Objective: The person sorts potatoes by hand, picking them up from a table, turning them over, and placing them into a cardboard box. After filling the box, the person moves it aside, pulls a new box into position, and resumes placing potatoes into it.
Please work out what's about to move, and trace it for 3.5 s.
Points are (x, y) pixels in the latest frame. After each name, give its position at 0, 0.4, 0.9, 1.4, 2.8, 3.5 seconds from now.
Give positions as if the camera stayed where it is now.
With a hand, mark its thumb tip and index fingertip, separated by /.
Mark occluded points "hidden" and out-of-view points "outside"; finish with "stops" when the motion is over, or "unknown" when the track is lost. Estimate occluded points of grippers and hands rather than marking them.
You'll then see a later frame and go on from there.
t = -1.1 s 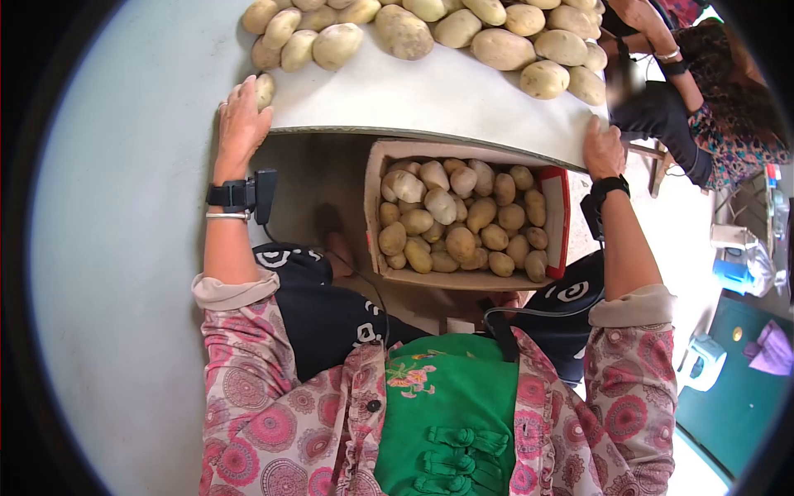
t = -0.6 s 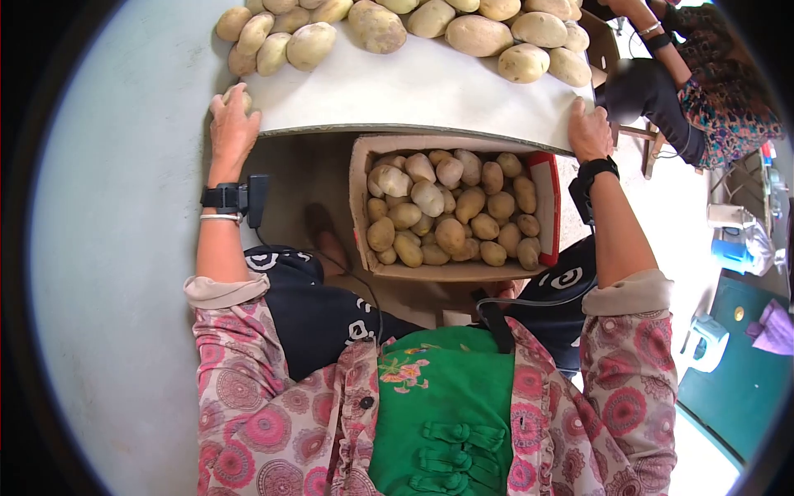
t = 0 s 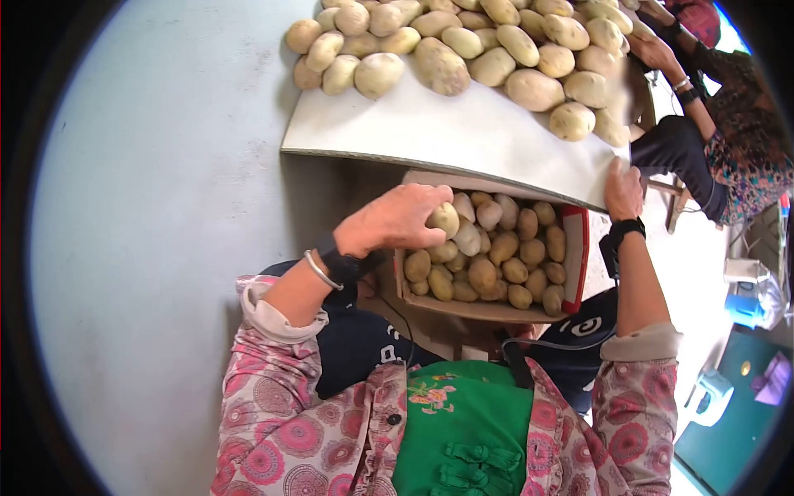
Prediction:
small pale oval potato: (442, 219) (442, 194) stops
large pale roundish potato: (378, 74) (378, 74) (384, 71) (396, 74) (459, 271) (459, 271)
small brownish potato: (306, 73) (306, 73) (306, 73) (306, 73) (306, 73) (286, 77)
left hand: (436, 229)/(445, 199) (422, 154)/(434, 126) (390, 89)/(381, 56) (412, 95)/(394, 58) (365, 98)/(349, 64) (342, 60)/(312, 45)

